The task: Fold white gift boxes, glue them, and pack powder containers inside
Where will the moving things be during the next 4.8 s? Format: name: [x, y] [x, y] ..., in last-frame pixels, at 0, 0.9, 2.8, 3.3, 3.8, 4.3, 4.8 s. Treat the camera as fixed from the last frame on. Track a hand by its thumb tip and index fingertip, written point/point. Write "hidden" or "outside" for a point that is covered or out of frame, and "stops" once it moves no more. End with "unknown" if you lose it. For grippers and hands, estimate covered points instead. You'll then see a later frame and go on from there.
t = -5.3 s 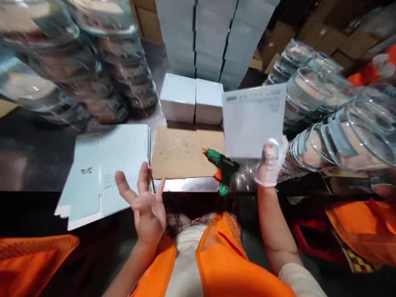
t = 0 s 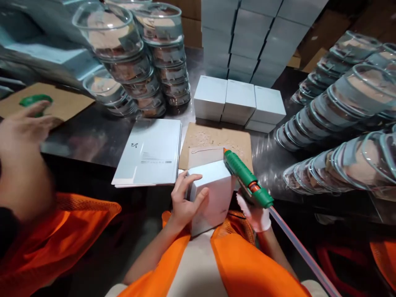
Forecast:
white gift box: [210, 194] [221, 206] [220, 178] [221, 174] [210, 173] [202, 174] [218, 186]
green hot glue gun: [247, 179] [256, 163] [256, 163] [256, 163] [256, 163] [253, 173] hidden
clear oval powder container: [385, 161] [385, 161] [305, 156] [215, 180] hidden hidden hidden
left hand: [204, 187]/[200, 179] [204, 190]/[196, 175] [198, 221]/[209, 164] [193, 199]/[192, 175] [194, 195]/[192, 179] [197, 188]/[189, 177] [214, 188]/[211, 178]
right hand: [236, 193]/[239, 195] [252, 196]/[229, 179] [356, 146]/[350, 92] [258, 195]/[260, 162] [245, 168]/[245, 162] [249, 182]/[251, 185] unknown

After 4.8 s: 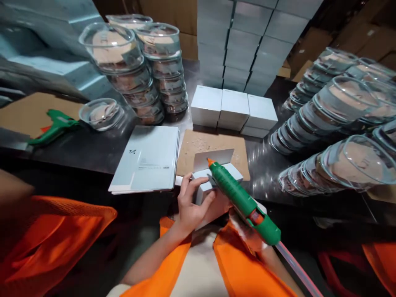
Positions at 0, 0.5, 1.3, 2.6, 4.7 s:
white gift box: [213, 190] [212, 191] [226, 205] [205, 81] [207, 91]
white gift box: [147, 159] [147, 159] [147, 159] [147, 159] [216, 197]
left hand: [209, 191]/[207, 182] [206, 194]/[202, 185] [210, 195]/[202, 183] [161, 168]/[150, 157] [199, 214]/[195, 201]

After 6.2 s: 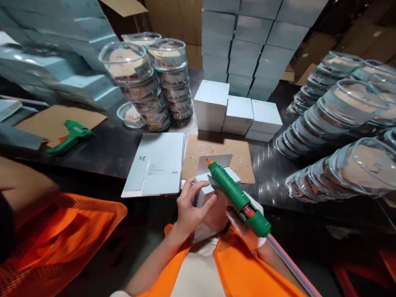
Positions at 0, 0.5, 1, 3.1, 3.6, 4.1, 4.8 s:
white gift box: [215, 194] [212, 200] [213, 205] [210, 183] [226, 185] [226, 182] [223, 186]
green hot glue gun: hidden [258, 184] [252, 174] [268, 192] stops
clear oval powder container: [366, 166] [366, 166] [366, 166] [373, 171] hidden [223, 182] hidden
left hand: [212, 194]/[208, 186] [206, 194]/[201, 187] [202, 197]/[198, 188] [205, 204]/[190, 184] [216, 212]/[200, 182] [216, 212]/[199, 179] [211, 206]/[202, 188]

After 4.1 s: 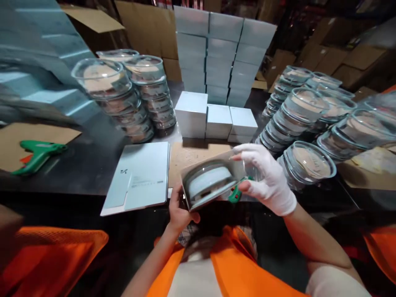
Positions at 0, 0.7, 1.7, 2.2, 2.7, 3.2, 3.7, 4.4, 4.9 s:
white gift box: [210, 181] [206, 183] [199, 186] [201, 191] [204, 198] [204, 202] [197, 194] [219, 108] [210, 106]
white gift box: [138, 177] [138, 177] [138, 177] [138, 177] [138, 177] [138, 177] [138, 177] [138, 177] [137, 167]
green hot glue gun: [238, 190] [238, 190] [236, 194] [238, 179] [235, 174] [230, 169] stops
left hand: [203, 212]/[185, 183] [197, 206]/[187, 191] [198, 190]/[191, 182] [197, 194]/[190, 186] [199, 199]/[193, 191] [193, 196]/[190, 191] [178, 174]/[175, 174] [145, 175]/[130, 168] [131, 166]/[115, 163]
right hand: [244, 182]/[237, 160] [228, 174]/[235, 163] [217, 204]/[224, 205] [227, 194]/[231, 196] [237, 168]/[236, 171] [229, 205]/[214, 190] [216, 224]/[221, 200] [222, 121]/[223, 107] [219, 187]/[211, 175]

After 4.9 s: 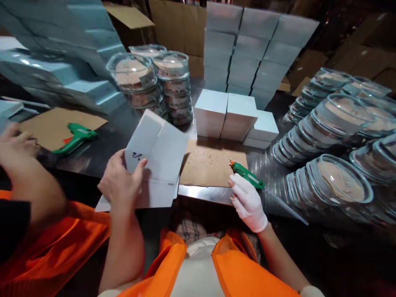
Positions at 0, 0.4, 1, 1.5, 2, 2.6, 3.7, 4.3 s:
white gift box: [153, 161] [195, 217] [198, 207] [218, 205] [204, 205] [212, 203] [218, 211] [212, 222]
left hand: [149, 160]/[134, 155] [179, 211]/[179, 199] [181, 215]/[182, 195] [203, 227]/[200, 209] [194, 205]/[190, 197] [213, 196]/[209, 188] [207, 208]/[202, 197] [201, 202]/[200, 199]
right hand: [232, 194]/[226, 181] [218, 206]/[219, 205] [248, 223]/[250, 195] [240, 200]/[241, 195] [243, 194]/[250, 196] unknown

